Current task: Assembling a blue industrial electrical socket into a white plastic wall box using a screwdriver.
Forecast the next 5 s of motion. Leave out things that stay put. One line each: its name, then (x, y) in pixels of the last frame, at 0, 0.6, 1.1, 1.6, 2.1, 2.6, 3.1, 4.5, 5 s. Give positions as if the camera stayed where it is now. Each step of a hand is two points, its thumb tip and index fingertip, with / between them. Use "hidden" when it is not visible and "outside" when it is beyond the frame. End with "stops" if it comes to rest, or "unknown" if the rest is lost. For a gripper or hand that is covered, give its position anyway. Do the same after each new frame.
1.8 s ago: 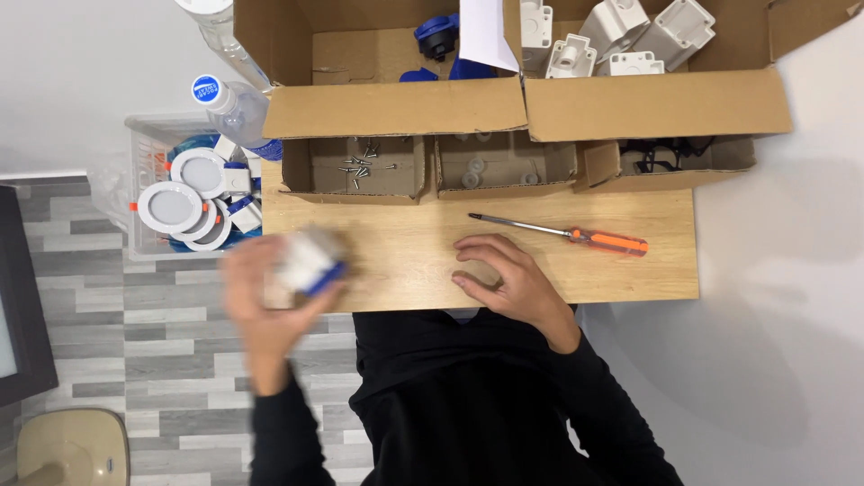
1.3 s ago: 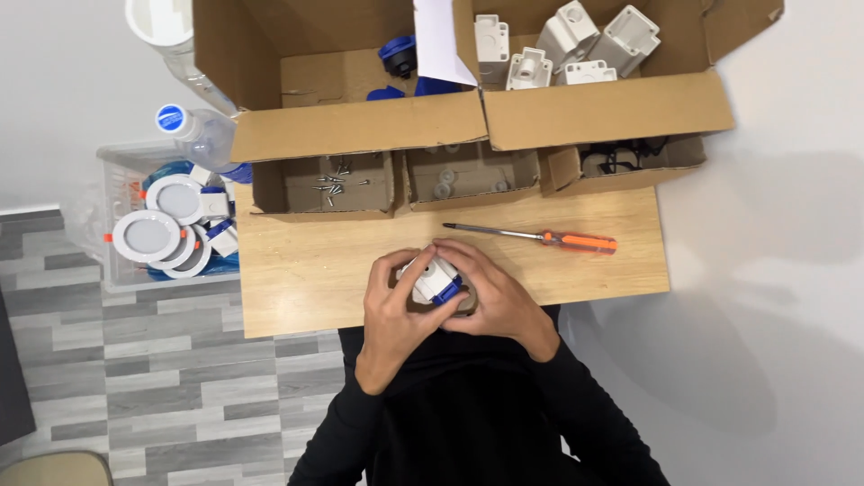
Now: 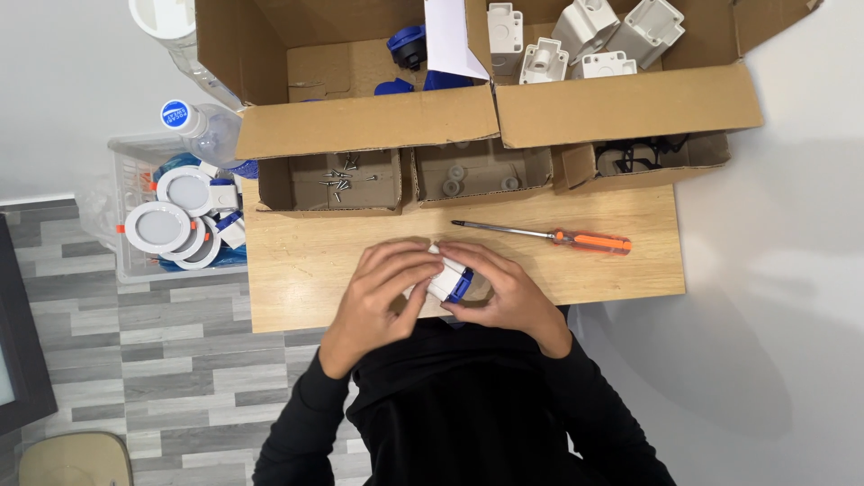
white wall box with blue socket: (450, 278) (450, 280) (444, 281) (450, 283) (447, 284) (441, 280) (440, 278) (440, 284) (438, 260)
orange-handled screwdriver: (548, 235) (548, 235) (548, 235) (548, 235) (548, 235) (548, 235) (548, 235) (548, 235) (583, 244)
small white plastic threaded cap: hidden hidden hidden hidden hidden (448, 217) (442, 195) (493, 152) (493, 152)
left hand: (430, 278)/(443, 270) (431, 285)/(453, 285) (457, 293)/(452, 263) (436, 282)/(445, 280) (435, 281)/(442, 272) (457, 248)/(435, 225) (423, 196)/(451, 188) (462, 321)/(455, 277) (465, 281)/(451, 246)
right hand: (441, 304)/(439, 249) (441, 305)/(439, 251) (444, 305)/(443, 254) (441, 307)/(441, 252) (443, 308)/(441, 254) (441, 309)/(440, 253) (443, 309)/(441, 255) (576, 262)/(594, 232) (632, 256)/(645, 249)

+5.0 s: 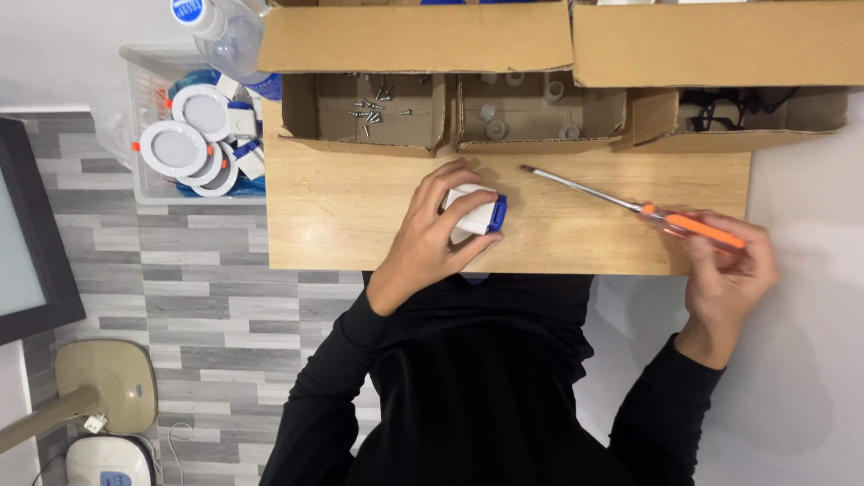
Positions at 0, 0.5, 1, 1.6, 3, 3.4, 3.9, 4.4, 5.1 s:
orange-handled screwdriver: (637, 209) (618, 245) (613, 246) (609, 245) (606, 249) stops
right hand: (693, 228)/(710, 222) (699, 255)/(696, 244) (695, 253)/(683, 245) (662, 261)/(668, 243) (652, 261)/(661, 254) (674, 238)/(653, 232) (655, 271)/(675, 260) (657, 251)/(660, 241) (668, 245)/(654, 245)

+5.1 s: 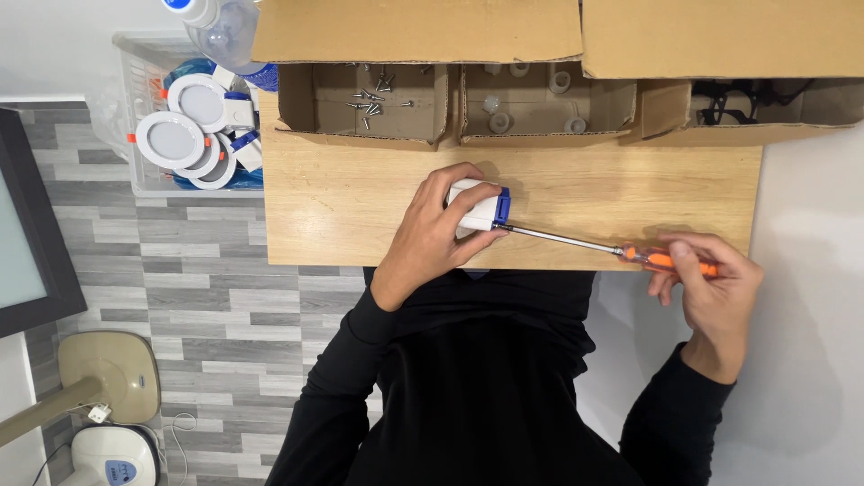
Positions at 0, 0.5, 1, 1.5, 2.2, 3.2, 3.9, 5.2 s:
orange-handled screwdriver: (616, 251) (622, 249) (617, 251) (614, 253) (628, 256) (655, 251) (659, 261) (666, 233)
left hand: (506, 229)/(495, 186) (506, 229)/(495, 187) (507, 229)/(494, 186) (507, 228)/(495, 185) (510, 243)/(505, 207) outside/(524, 454) (487, 340)/(469, 233) (504, 248)/(490, 181)
right hand: (676, 242)/(662, 241) (663, 275)/(688, 261) (658, 269)/(673, 254) (666, 251)/(659, 249) (665, 285)/(687, 282) (691, 277)/(709, 258) (690, 287)/(711, 270) (731, 258)/(749, 245)

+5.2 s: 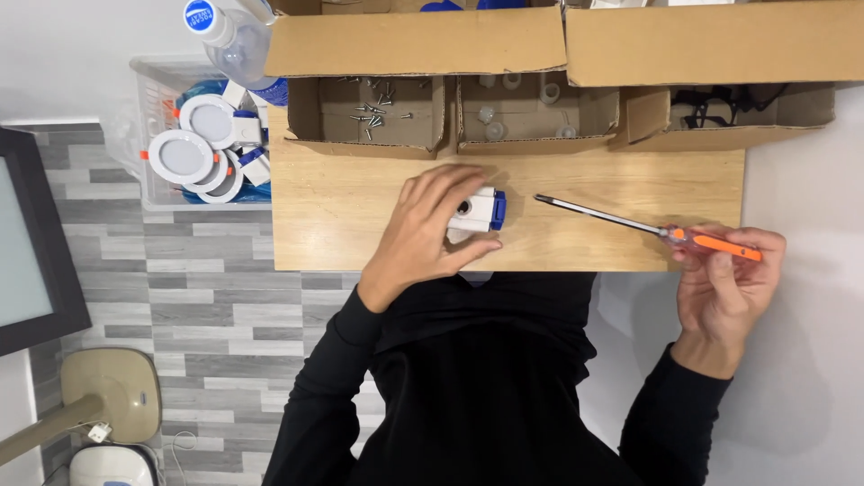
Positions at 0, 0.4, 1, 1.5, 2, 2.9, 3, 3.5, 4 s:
orange-handled screwdriver: (656, 231) (640, 237) (625, 246) (617, 244) (614, 248) (611, 247) stops
left hand: (500, 245)/(485, 182) (500, 234)/(489, 199) (501, 237)/(502, 207) (506, 242)/(508, 202) stops
right hand: (718, 253)/(735, 240) (707, 251)/(717, 239) (692, 256)/(698, 244) (682, 248)/(681, 239) (671, 258)/(670, 244) (659, 267)/(677, 255) (669, 271)/(676, 239) (660, 265)/(669, 258) (664, 245)/(650, 255)

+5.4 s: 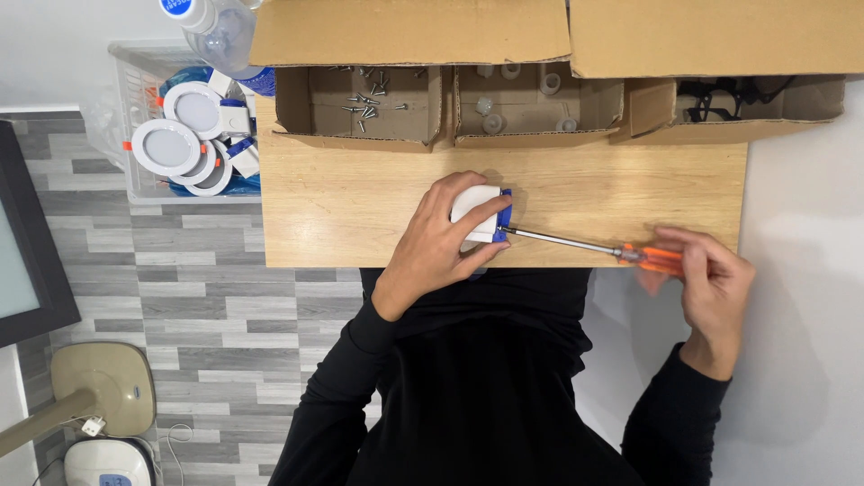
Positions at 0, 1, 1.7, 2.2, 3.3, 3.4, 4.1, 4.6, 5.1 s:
orange-handled screwdriver: (613, 251) (614, 253) (612, 253) (617, 254) (638, 257) (638, 258) (652, 253) (637, 252) (626, 256)
left hand: (509, 240)/(508, 198) (509, 239)/(509, 197) (509, 239)/(507, 198) (510, 240)/(509, 199) (435, 155)/(421, 150) (408, 123)/(386, 116) (511, 245)/(495, 186) (514, 237)/(498, 215) (515, 237)/(508, 218)
right hand: (687, 240)/(661, 233) (667, 253)/(661, 246) (678, 238)/(654, 247) (662, 279)/(681, 275) (686, 283)/(714, 284) (686, 284)/(714, 284) (733, 266)/(725, 256) (716, 268)/(710, 258) (704, 270)/(700, 262)

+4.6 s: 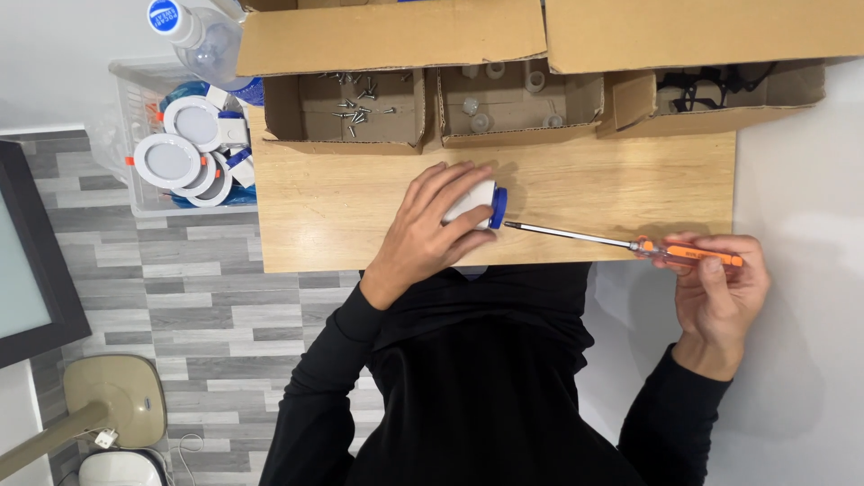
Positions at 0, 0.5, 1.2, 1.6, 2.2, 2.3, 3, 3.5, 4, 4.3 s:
orange-handled screwdriver: (629, 244) (619, 249) (612, 249) (609, 252) (607, 245) (605, 246) (610, 238) (610, 239) (614, 231) (611, 238)
left hand: (502, 233)/(485, 212) (503, 233)/(495, 214) stops
right hand: (708, 257)/(703, 248) (696, 260)/(692, 251) (663, 263)/(673, 249) (681, 235)/(654, 238) (685, 240)/(661, 223) (671, 230)/(652, 229) (665, 238)/(667, 225) (670, 222)/(658, 223) (667, 241)/(664, 219) (670, 226)/(659, 223)

